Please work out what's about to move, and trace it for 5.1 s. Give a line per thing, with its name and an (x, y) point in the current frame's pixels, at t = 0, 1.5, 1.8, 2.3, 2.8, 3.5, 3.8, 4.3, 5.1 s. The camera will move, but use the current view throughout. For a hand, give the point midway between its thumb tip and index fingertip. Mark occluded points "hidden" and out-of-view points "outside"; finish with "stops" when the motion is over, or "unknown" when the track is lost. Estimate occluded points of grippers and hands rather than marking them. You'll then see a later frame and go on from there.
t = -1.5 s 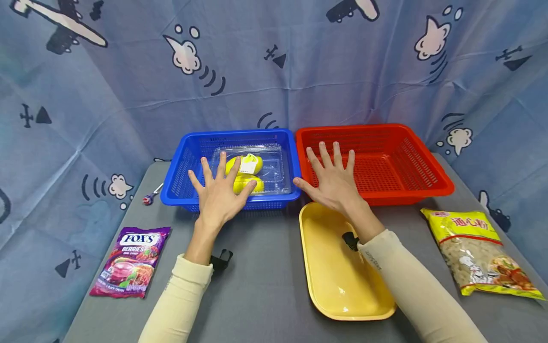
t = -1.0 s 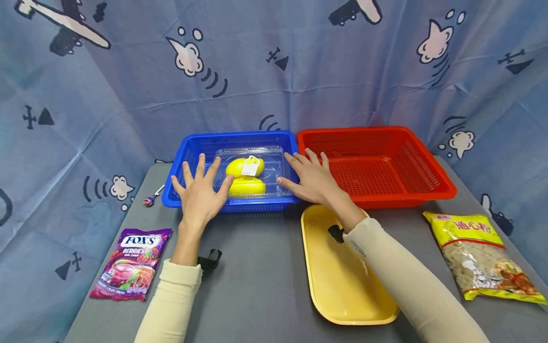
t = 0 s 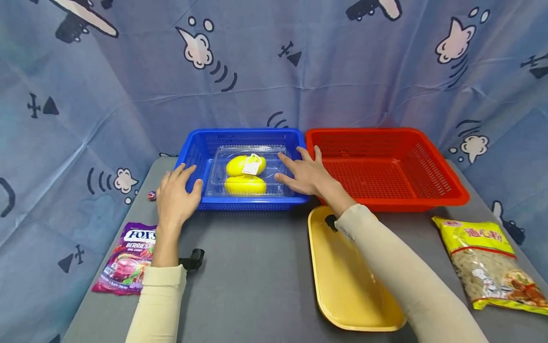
clear plastic box of mangoes: (251, 171) (251, 168) (252, 167) (256, 164) (253, 161) (252, 215) (250, 241) (254, 253) (250, 254)
small white and yellow label sticker: (252, 165) (248, 164) (248, 163) (253, 158) (254, 155) (255, 208) (251, 233) (253, 245) (251, 246)
right hand: (286, 164) (284, 159) (285, 159) (292, 156) (301, 157) (307, 211) (306, 235) (301, 250) (295, 255)

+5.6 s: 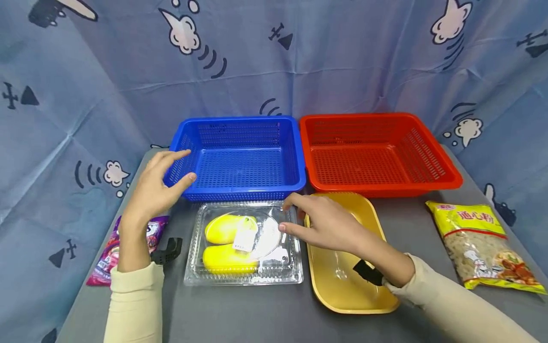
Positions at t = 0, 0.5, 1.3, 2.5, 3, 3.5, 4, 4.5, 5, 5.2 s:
small white and yellow label sticker: (245, 235) (245, 235) (245, 235) (260, 226) (310, 216) (332, 241) (327, 247) stops
left hand: (204, 164) (235, 206) (236, 218) stops
right hand: (290, 219) (285, 212) (262, 221) (270, 215) (321, 210) (342, 234) (336, 243) (332, 243) stops

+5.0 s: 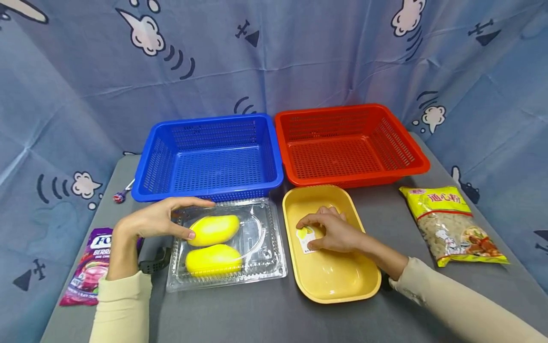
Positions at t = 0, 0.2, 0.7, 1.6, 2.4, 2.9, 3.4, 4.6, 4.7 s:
clear plastic box of mangoes: (227, 243) (227, 243) (227, 243) (228, 243) (225, 252) (227, 253) (227, 253) (229, 234) (230, 225)
left hand: (216, 220) (216, 220) (216, 220) (208, 217) (207, 220) (207, 224) (207, 225) (195, 203) (196, 197)
right hand: (312, 238) (311, 238) (321, 218) (379, 157) (385, 165) (391, 160) (413, 154) stops

